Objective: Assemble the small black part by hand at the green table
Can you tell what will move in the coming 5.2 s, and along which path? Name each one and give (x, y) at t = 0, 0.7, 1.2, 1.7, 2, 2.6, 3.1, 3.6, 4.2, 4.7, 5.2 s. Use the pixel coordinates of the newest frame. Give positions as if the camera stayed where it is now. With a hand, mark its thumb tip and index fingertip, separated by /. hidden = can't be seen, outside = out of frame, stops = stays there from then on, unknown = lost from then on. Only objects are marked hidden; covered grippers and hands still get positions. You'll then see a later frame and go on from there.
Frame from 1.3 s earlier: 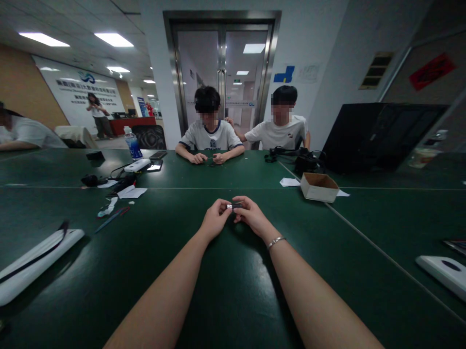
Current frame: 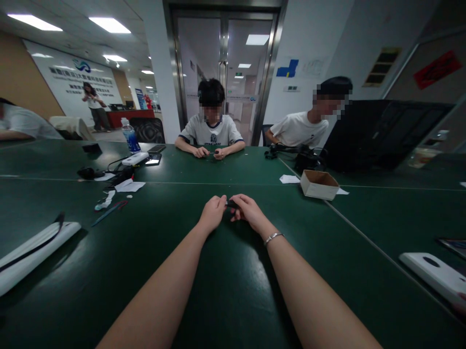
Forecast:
left hand: (224, 195)/(224, 207) (225, 195)/(225, 207) (225, 196)/(225, 207) (226, 196)/(227, 209) (227, 197)/(228, 211) (227, 198)/(227, 208) (228, 195)/(227, 212) (224, 195)/(227, 204) (229, 201)/(230, 199) (228, 199)/(229, 199) (233, 203)/(230, 205)
right hand: (230, 199)/(232, 198) (229, 201)/(230, 198) (230, 202)/(232, 198) (229, 200)/(230, 199) (231, 202)/(231, 197) (231, 199)/(231, 198) (232, 207)/(229, 198) (231, 208)/(230, 198) (232, 206)/(232, 196) (232, 205)/(231, 197) (225, 211)/(224, 199)

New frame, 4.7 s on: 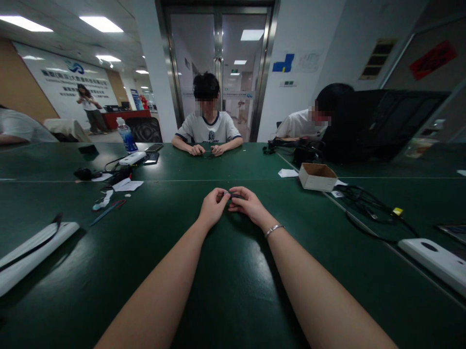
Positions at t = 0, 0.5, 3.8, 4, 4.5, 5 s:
small black part with metal end: (230, 197) (228, 196) (221, 197) (218, 191) (228, 193) (228, 195)
left hand: (228, 194)/(228, 194) (233, 198)/(229, 200) (227, 194)/(224, 193) (222, 188)/(219, 188) (226, 189)/(225, 191) (224, 189)/(224, 203)
right hand: (231, 200)/(230, 191) (225, 206)/(224, 195) (320, 195)/(314, 196) (244, 191)/(246, 189) (229, 193)/(229, 189) (231, 196)/(229, 188)

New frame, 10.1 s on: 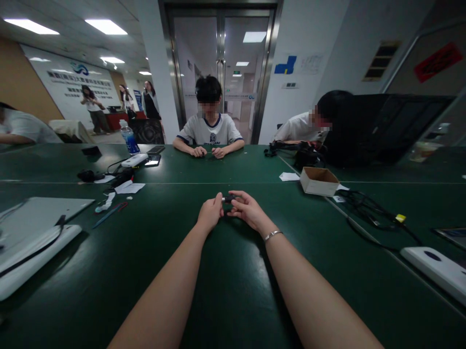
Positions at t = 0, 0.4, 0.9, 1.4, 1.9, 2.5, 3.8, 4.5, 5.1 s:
left hand: (220, 194)/(220, 212) (222, 196)/(222, 206) (223, 197)/(224, 205) (224, 198)/(224, 205) (223, 196)/(223, 205) (223, 196)/(223, 207) (223, 196)/(225, 207) (226, 201)/(226, 204) (225, 202)/(226, 200)
right hand: (230, 202)/(230, 194) (230, 196)/(231, 199) (231, 196)/(231, 198) (230, 196)/(231, 198) (230, 196)/(231, 197) (231, 197)/(231, 196) (230, 198)/(230, 196) (232, 192)/(236, 201) (234, 198)/(233, 192)

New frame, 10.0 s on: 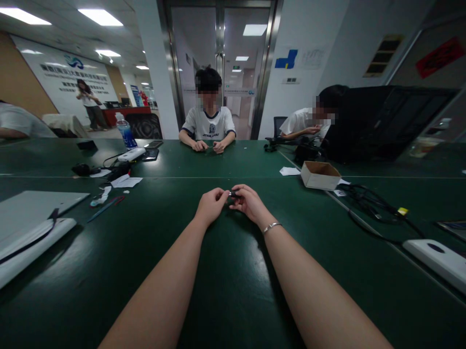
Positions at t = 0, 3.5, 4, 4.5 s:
small black part with metal end: (232, 197) (245, 206) (237, 196) (235, 196)
right hand: (236, 194)/(235, 189) (243, 216)/(239, 200) (230, 203)/(233, 201) (227, 200)/(228, 197)

